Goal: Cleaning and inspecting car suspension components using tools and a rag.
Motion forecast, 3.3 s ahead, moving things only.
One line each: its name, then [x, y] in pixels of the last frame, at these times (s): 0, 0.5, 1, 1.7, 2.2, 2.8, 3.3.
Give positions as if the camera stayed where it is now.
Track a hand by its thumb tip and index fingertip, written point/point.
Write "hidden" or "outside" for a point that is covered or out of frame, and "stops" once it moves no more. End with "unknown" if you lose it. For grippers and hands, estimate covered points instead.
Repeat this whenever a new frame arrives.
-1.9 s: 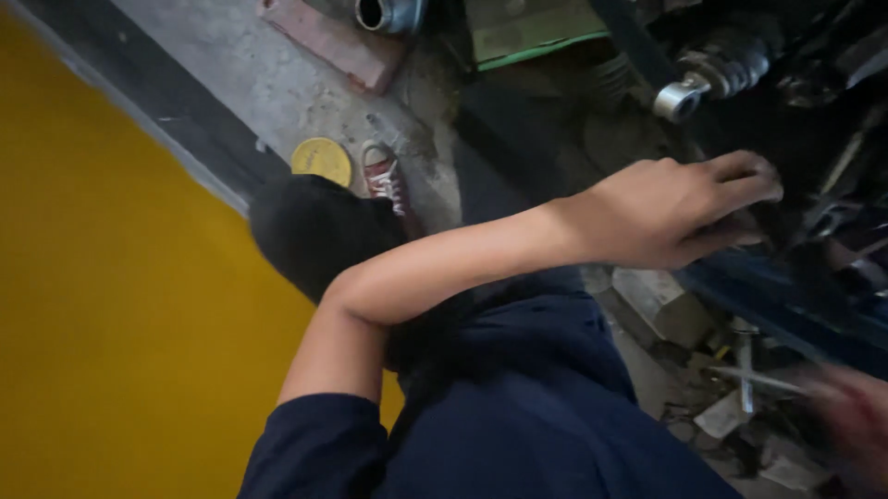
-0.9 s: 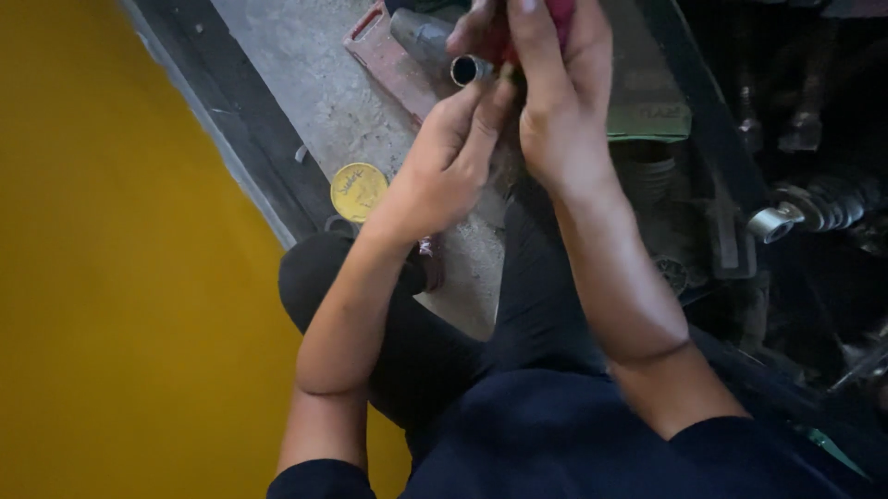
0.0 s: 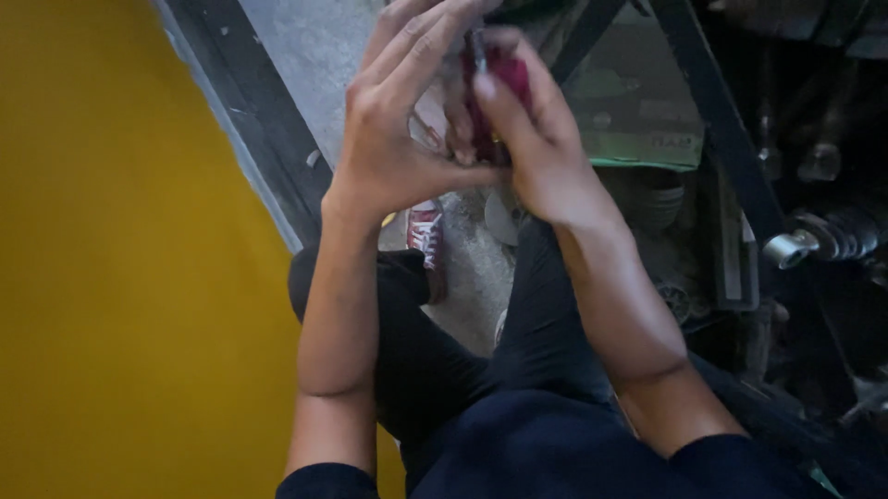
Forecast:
dark red rag: [505, 94] [488, 112] [476, 131] [478, 135] [490, 128] [638, 155] outside
short steel rod bit: [480, 62] [451, 78] [473, 135] [471, 127] [466, 103] [542, 153] [863, 297]
left hand: [501, 155]/[473, 9] [494, 158]/[445, 14] [495, 188]/[453, 36] [501, 194]/[459, 40] [481, 176]/[453, 51] [509, 168]/[514, 136] [800, 282]/[849, 257]
right hand: [490, 90]/[477, 62] [468, 103]/[450, 92] [470, 102]/[446, 81] [480, 91]/[464, 61] [486, 123]/[476, 84] [614, 148]/[635, 116] outside

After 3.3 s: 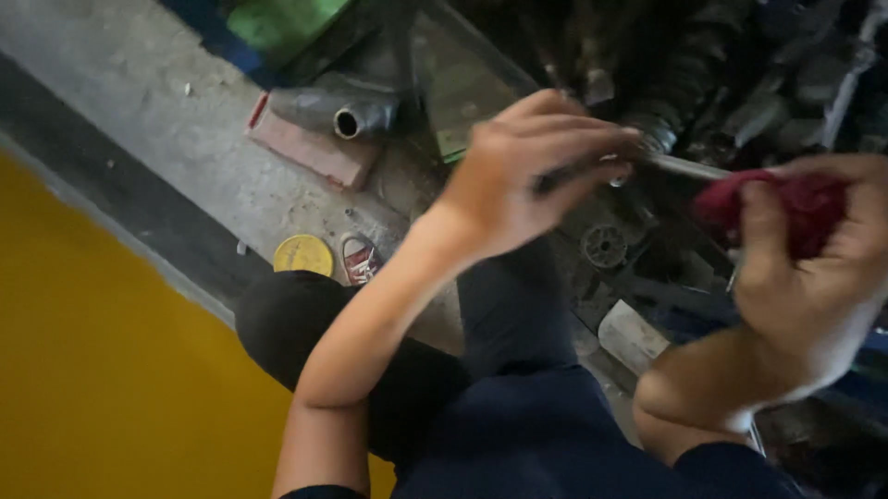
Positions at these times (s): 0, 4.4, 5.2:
short steel rod bit: [683, 166] [731, 157] [730, 155]
left hand: [617, 177]/[632, 137] [711, 158]/[720, 144] [695, 49]/outside

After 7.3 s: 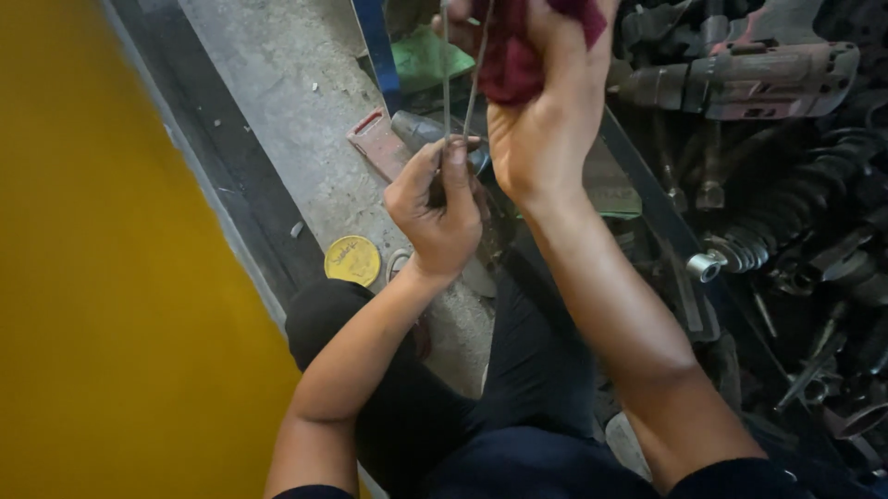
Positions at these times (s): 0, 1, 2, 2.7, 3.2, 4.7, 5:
dark red rag: [524, 53] [485, 116] [454, 171] [485, 218] [483, 222] hidden [620, 261]
long thin metal tweezers: [461, 76] hidden [457, 174] [405, 180] [427, 167] hidden hidden
left hand: [455, 145]/[471, 141] [392, 127]/[395, 98] [415, 150]/[447, 136] [338, 129]/[393, 151] [384, 127]/[428, 163] [425, 118]/[434, 118] [396, 125]/[405, 120]
right hand: [542, 5]/outside [476, 103]/[491, 56] [464, 162]/[432, 194] [462, 198]/[440, 199] [474, 169]/[443, 204] unknown

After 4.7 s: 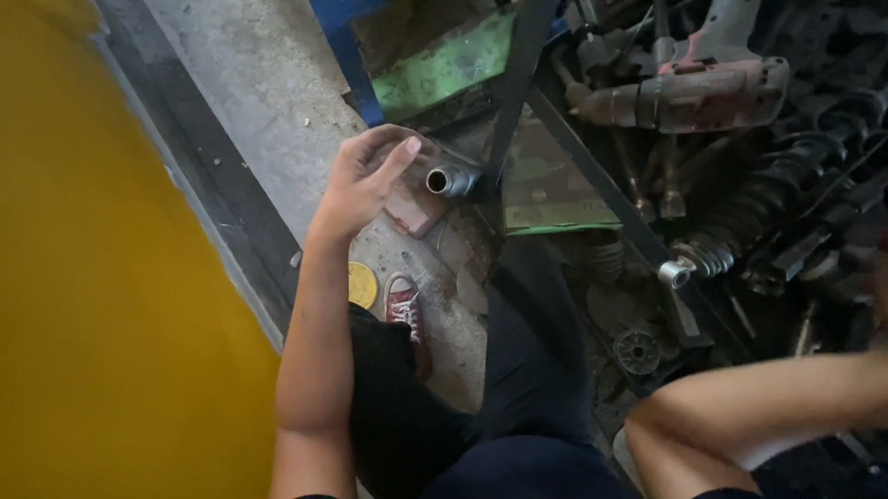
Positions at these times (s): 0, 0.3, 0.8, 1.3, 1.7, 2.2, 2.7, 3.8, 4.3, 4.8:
dark red rag: hidden [611, 253] [424, 234] [496, 301] [549, 362] [784, 352] [883, 397] [723, 204] [432, 312] hidden
black cylindrical tool with metal T-bar: hidden hidden hidden hidden [731, 134] [731, 134] [731, 134] [692, 146] [331, 284] [304, 314]
left hand: [414, 145]/[422, 145] [388, 154]/[396, 149] [375, 220]/[338, 170] [274, 296]/[248, 237] [295, 386]/[277, 324] [607, 337]/[610, 292] [752, 313]/[765, 271] [515, 189]/[520, 146] [290, 261]/[285, 253] [272, 306]/[278, 314]

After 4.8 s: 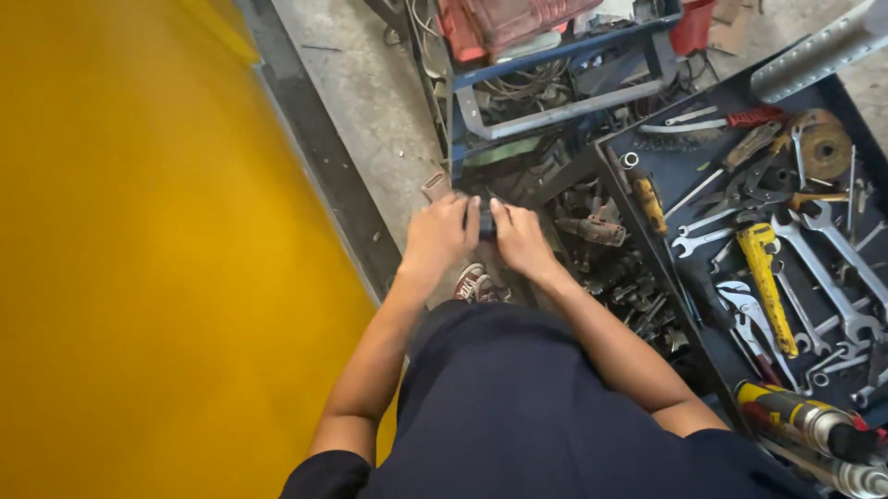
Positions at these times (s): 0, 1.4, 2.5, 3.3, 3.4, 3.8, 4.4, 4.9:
dark red rag: hidden [550, 252] [550, 242] [574, 210] [564, 214] [584, 217] [721, 230] [683, 241]
black cylindrical tool with metal T-bar: [483, 219] [523, 260] [538, 266] [542, 230] [542, 230] [550, 226] [627, 205] [675, 171]
left hand: [480, 203]/[469, 216] [510, 259]/[514, 248] [528, 245]/[542, 283] [547, 248]/[542, 216] [548, 250]/[544, 215] [550, 242]/[556, 206] [617, 221]/[628, 189] [657, 181]/[684, 156]
right hand: [498, 201]/[495, 221] [546, 270]/[548, 250] [566, 230]/[572, 245] [610, 196]/[567, 207] [592, 204]/[562, 215] [579, 215]/[563, 226] [710, 226]/[705, 215] [671, 233]/[677, 233]

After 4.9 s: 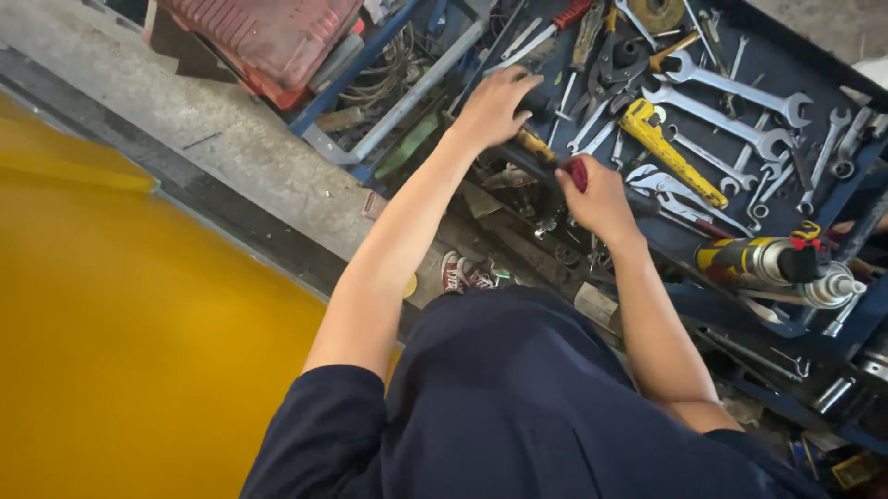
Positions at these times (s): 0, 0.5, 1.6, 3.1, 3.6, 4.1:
dark red rag: [576, 173] [558, 167] [492, 167] [498, 110] [429, 119] outside
black cylindrical tool with metal T-bar: [537, 104] [516, 108] stops
large yellow-handled screwdriver: [540, 148] [540, 148] [447, 155] [450, 153] [434, 183] [421, 212]
left hand: [529, 118]/[540, 81] [484, 124]/[490, 96] [421, 119]/[416, 98] [411, 214]/[382, 194] [423, 239]/[426, 238] [398, 275]/[402, 261]
right hand: [559, 172]/[568, 166] [556, 175]/[561, 160] [492, 144]/[472, 154] [519, 69]/[498, 99] [441, 43]/[440, 110] outside

